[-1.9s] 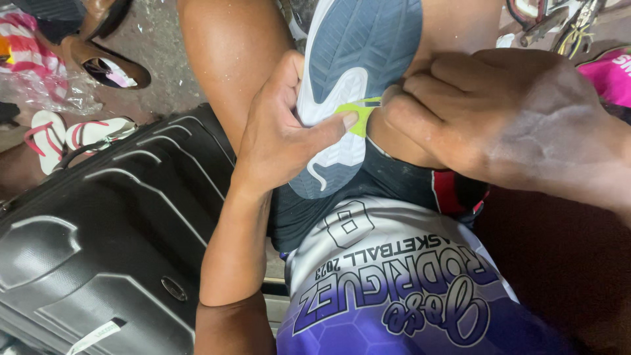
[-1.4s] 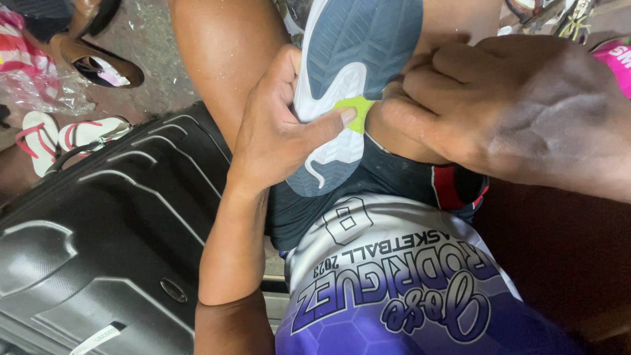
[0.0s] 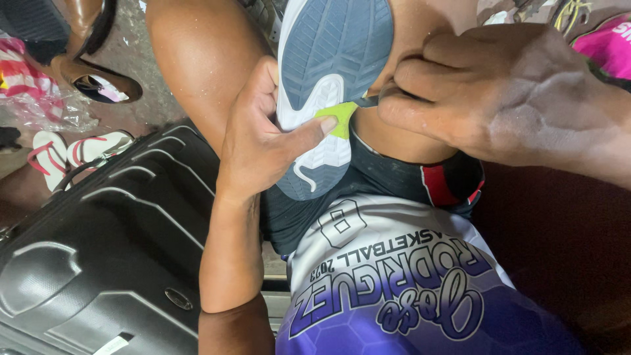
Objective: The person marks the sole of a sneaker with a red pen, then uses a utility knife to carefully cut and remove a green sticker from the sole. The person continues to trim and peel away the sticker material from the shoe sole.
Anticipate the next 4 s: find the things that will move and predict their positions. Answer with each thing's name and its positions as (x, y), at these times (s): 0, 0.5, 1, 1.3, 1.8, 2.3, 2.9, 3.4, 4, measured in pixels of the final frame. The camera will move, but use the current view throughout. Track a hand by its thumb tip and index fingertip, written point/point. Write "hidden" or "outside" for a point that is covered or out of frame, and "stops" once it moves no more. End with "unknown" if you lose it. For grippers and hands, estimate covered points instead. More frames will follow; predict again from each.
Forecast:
white and blue-grey sneaker sole: hidden (310, 84) (310, 115) (306, 127) (299, 129) (286, 139) (288, 132) (291, 127) (299, 125)
metal utility knife: (373, 101) (419, 104) (397, 145) (381, 147) (374, 149) (424, 146) (338, 140) (331, 140) (349, 137)
lime green sticker piece: hidden (327, 122) (337, 154) (327, 162) (323, 162) (312, 166) (307, 156) (309, 153) (317, 153)
right hand: (424, 97)/(411, 101) (419, 119)/(431, 89) (347, 155)/(371, 104) (336, 160)/(343, 125) (335, 160)/(325, 119) (394, 126)/(382, 122) (369, 140)/(349, 122) (392, 139)/(341, 119) (375, 141)/(352, 110)

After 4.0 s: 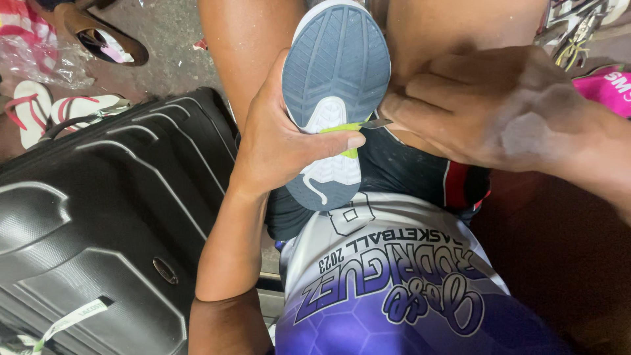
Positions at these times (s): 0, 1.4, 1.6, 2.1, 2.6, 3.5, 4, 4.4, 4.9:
metal utility knife: (379, 123) (375, 121) (377, 120) (376, 124) (380, 128) (376, 131) (382, 128) (373, 136) (381, 128)
left hand: (361, 141)/(331, 57) (365, 135)/(333, 68) (365, 138)/(334, 62) (360, 142)/(335, 58) (359, 147)/(336, 62) (351, 150)/(339, 85) (349, 155)/(342, 93) (353, 152)/(340, 87) (348, 156)/(341, 93)
right hand: (403, 131)/(387, 97) (421, 123)/(401, 108) (426, 118)/(386, 98) (426, 102)/(399, 96) (435, 116)/(399, 107) (432, 112)/(402, 101) (439, 104)/(400, 96) (439, 115)/(395, 103) (441, 107)/(400, 98)

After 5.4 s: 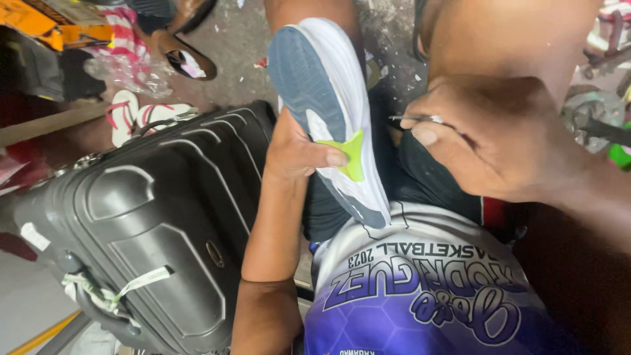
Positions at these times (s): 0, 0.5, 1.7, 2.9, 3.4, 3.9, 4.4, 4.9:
white and blue-grey sneaker sole: (330, 122) (334, 128) (336, 129) (348, 127) (345, 129) stops
metal utility knife: (426, 120) (370, 133) (373, 132) (375, 135) (370, 134) stops
left hand: (340, 157)/(338, 75) (336, 154)/(347, 89) (338, 162)/(350, 89) (350, 157)/(360, 83) (345, 158)/(357, 82) (344, 161)/(358, 84) stops
right hand: (418, 136)/(420, 119) (401, 135)/(420, 123) (423, 128)/(431, 118) (439, 105)/(439, 85) (435, 125)/(415, 112) (435, 118)/(419, 112) (426, 121)/(422, 116) (419, 132)/(416, 121)

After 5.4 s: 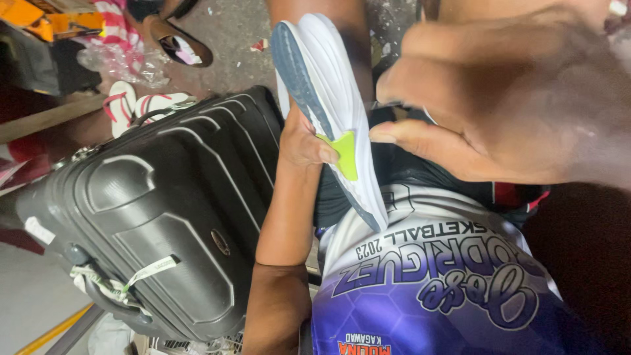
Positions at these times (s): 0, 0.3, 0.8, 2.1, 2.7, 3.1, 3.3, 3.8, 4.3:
white and blue-grey sneaker sole: (333, 122) (325, 124) (314, 126) (318, 138) (321, 132) (319, 134) (320, 134) (325, 135) (334, 134)
metal utility knife: (399, 108) (386, 96) (358, 104) (343, 115) (343, 141) (337, 142) (337, 142) (349, 141) (361, 138)
lime green sticker piece: (344, 155) (342, 159) (342, 154) (327, 153) (335, 146) (333, 147) (333, 147) (337, 144) (341, 141)
left hand: (332, 157)/(336, 70) (328, 160)/(329, 80) (331, 166)/(319, 105) (341, 160)/(290, 133) (343, 153)/(289, 131) (344, 153)/(288, 134) (340, 154)/(287, 131) (343, 152)/(290, 130) (341, 156)/(293, 131)
right hand: (394, 147)/(404, 102) (351, 149)/(354, 105) (342, 149)/(339, 114) (338, 150)/(329, 109) (373, 156)/(354, 135) (360, 152)/(349, 135) (366, 157)/(349, 138) (385, 159)/(367, 144) (399, 166)/(378, 143)

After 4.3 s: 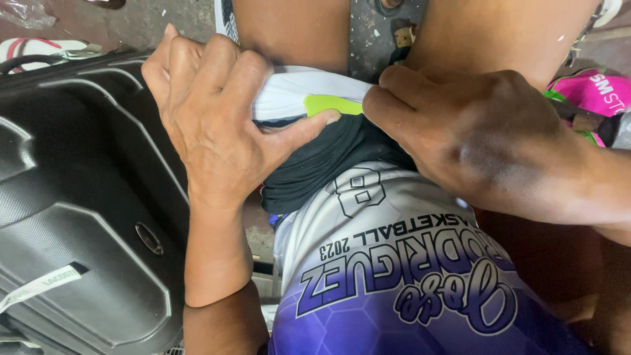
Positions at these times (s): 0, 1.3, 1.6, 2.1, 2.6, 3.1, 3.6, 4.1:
white and blue-grey sneaker sole: (320, 94) (329, 91) (331, 89) (335, 94) (351, 49) (353, 43) (355, 48) (359, 41)
metal utility knife: (358, 102) (365, 102) (367, 101) (372, 104) (384, 84) (370, 88) (363, 90) (358, 94)
lime green sticker piece: (330, 105) (330, 100) (330, 99) (322, 105) (311, 80) (309, 78) (311, 82) (309, 77)
left hand: (327, 125)/(263, 85) (320, 121)/(264, 80) (318, 123)/(262, 83) (313, 122)/(248, 97) (319, 90)/(243, 96) stops
right hand: (403, 140)/(381, 109) (421, 143)/(395, 110) (423, 135)/(391, 93) (394, 130)/(406, 106) (378, 99)/(400, 77) (363, 102)/(380, 84) (353, 102)/(373, 95) (350, 111)/(370, 100)

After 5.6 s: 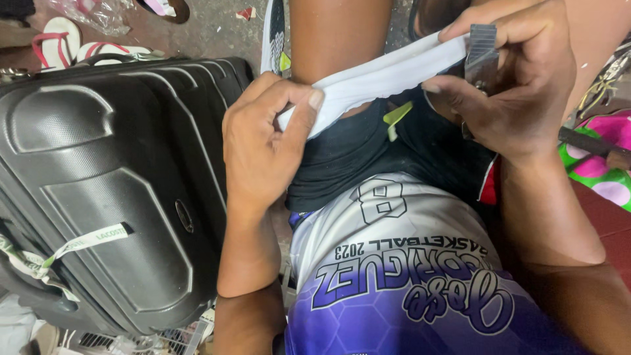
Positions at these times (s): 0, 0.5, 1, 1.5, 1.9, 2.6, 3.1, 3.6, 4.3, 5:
white and blue-grey sneaker sole: (380, 77) (395, 42) (442, 13) (415, 21) (401, 11) (352, 29) outside outside outside outside
metal utility knife: (479, 64) (527, 100) (415, 128) (413, 120) (412, 120) (409, 113) (415, 97) (426, 96) (436, 92) (443, 88)
left hand: (313, 101)/(310, 98) (319, 97)/(311, 96) (356, 85)/(346, 91) (357, 80)/(352, 79) (350, 79)/(348, 76) (359, 41)/outside (285, 36)/outside (319, 51)/(320, 9) (341, 46)/(336, 0) (348, 53)/(346, 7)
right hand: (428, 81)/(483, 39) (527, 55)/(563, 35) (385, 94)/(399, 66) (389, 76)/(396, 56) (374, 103)/(406, 76) (361, 132)/(385, 84) (351, 124)/(395, 70) (381, 83)/(395, 36) (398, 62)/(402, 31) (406, 60)/(407, 28)

